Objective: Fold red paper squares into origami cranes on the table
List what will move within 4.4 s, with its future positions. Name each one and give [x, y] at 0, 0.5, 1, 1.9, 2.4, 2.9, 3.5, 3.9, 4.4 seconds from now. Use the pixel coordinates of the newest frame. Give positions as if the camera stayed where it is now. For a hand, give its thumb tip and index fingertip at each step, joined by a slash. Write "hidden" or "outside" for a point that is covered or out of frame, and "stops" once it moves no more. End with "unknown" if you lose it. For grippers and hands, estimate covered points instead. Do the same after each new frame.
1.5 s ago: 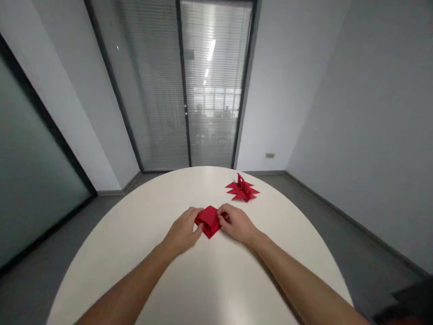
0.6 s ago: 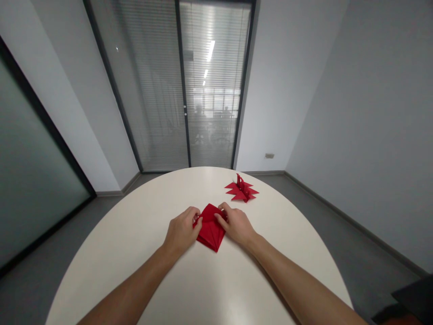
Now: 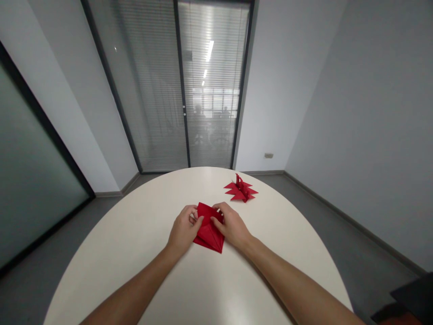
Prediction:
partly folded red origami paper: [209, 227] [209, 231] [206, 232] [205, 233] [206, 224] [207, 224] [208, 220] [208, 217] [207, 226]
left hand: [201, 216]/[200, 216] [200, 215]/[197, 210] [193, 216]/[193, 217] [197, 223]/[205, 223] [199, 227]/[202, 217] [199, 227]/[204, 219] [197, 222]/[199, 222] [195, 215]/[198, 211] [195, 220]/[197, 214]
right hand: [215, 218]/[212, 211] [213, 218]/[211, 217] [205, 234]/[204, 221] [211, 251]/[202, 228] [216, 232]/[208, 231] [216, 231]/[216, 236] [219, 217]/[218, 219] [216, 211]/[214, 212] [214, 216]/[214, 216]

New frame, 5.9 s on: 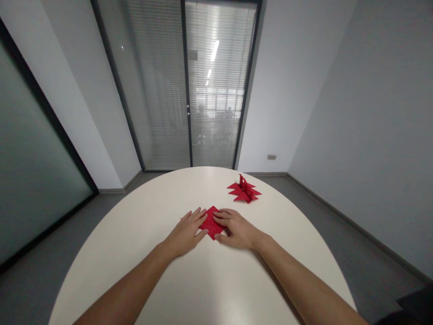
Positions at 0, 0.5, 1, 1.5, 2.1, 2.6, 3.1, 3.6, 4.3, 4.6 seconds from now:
partly folded red origami paper: [211, 222] [212, 220] [213, 218] [211, 215] [211, 211] [212, 214] stops
left hand: [207, 230]/[210, 215] [208, 232]/[215, 226] [206, 227]/[211, 226] [210, 230]/[214, 232] [209, 229]/[213, 223] [205, 226]/[208, 219] [207, 231]/[211, 219] [206, 236]/[213, 222] [209, 236]/[217, 220] [210, 237]/[218, 224]
right hand: [216, 236]/[210, 221] [215, 236]/[209, 224] [221, 224]/[219, 227] [223, 221]/[217, 220] [222, 225]/[213, 222] [220, 234]/[210, 234] [224, 218]/[219, 213] [226, 223]/[218, 223] [221, 219]/[216, 210] [221, 218]/[219, 219]

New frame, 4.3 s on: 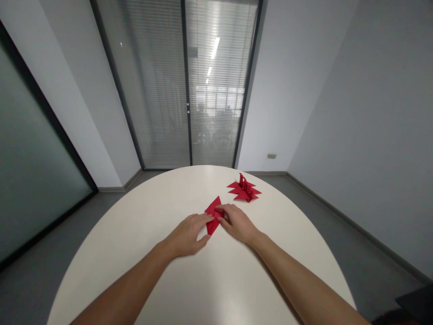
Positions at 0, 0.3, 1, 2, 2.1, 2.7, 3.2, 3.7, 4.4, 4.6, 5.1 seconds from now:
partly folded red origami paper: [214, 215] [214, 214] [214, 215] [215, 217] [215, 217] [215, 216] [214, 220] [213, 223] [213, 227] [214, 228] [208, 231]
left hand: [208, 236]/[216, 219] [210, 236]/[218, 223] [207, 233]/[215, 222] [206, 233]/[213, 212] [206, 233]/[212, 210] [207, 225]/[205, 202] [201, 216]/[201, 200] [205, 218]/[206, 218] [207, 218]/[203, 222] [208, 217]/[207, 221] [203, 218]/[206, 215]
right hand: [221, 218]/[216, 210] [221, 218]/[219, 218] [212, 232]/[215, 212] [219, 218]/[215, 209] [221, 219]/[215, 211] [226, 224]/[223, 223] [225, 216]/[223, 216] [225, 213]/[223, 211] [220, 216]/[222, 214] [217, 217]/[221, 217] [216, 223]/[213, 219]

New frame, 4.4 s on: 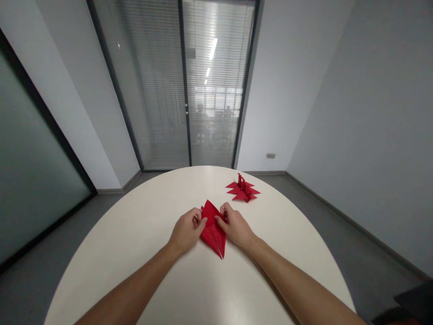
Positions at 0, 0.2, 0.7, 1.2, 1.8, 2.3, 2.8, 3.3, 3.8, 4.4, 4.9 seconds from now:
left hand: [205, 219]/[202, 223] [206, 219]/[205, 222] [202, 220]/[205, 216] [203, 224]/[206, 216] [201, 228]/[211, 224] [209, 230]/[207, 230] [204, 230]/[210, 228] [211, 235]/[219, 227] [202, 235]/[215, 233] [209, 231]/[211, 233] [206, 226]/[210, 225]
right hand: [218, 217]/[221, 216] [216, 218]/[219, 218] [215, 224]/[211, 220] [214, 230]/[207, 223] [221, 231]/[206, 224] [215, 232]/[214, 232] [216, 226]/[212, 222] [220, 219]/[217, 221] [214, 233]/[208, 222] [216, 230]/[208, 229] [214, 235]/[207, 229]

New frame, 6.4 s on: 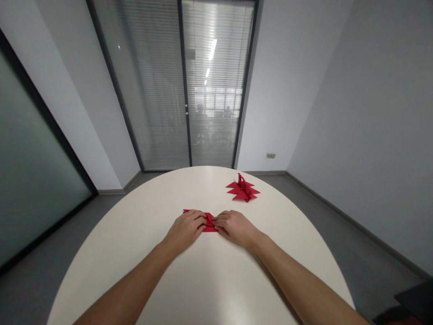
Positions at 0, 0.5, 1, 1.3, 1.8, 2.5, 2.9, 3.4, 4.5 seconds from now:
left hand: [204, 225]/[208, 225] [207, 231]/[213, 223] [200, 229]/[211, 219] [199, 222]/[205, 220] [201, 222]/[206, 219] [202, 224]/[202, 222] [202, 223]/[206, 216] [208, 229]/[211, 222] [205, 222]/[208, 223]
right hand: [216, 227]/[211, 229] [220, 226]/[212, 226] [223, 218]/[213, 219] [218, 226]/[211, 220] [221, 220]/[213, 216] [219, 223]/[219, 227] [224, 219]/[225, 225] [224, 213]/[228, 225] [216, 225]/[213, 228]

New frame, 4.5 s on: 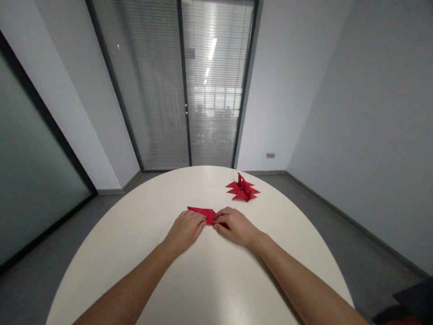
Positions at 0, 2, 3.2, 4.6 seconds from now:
partly folded red origami paper: [210, 217] [211, 218] [210, 222] [207, 225]

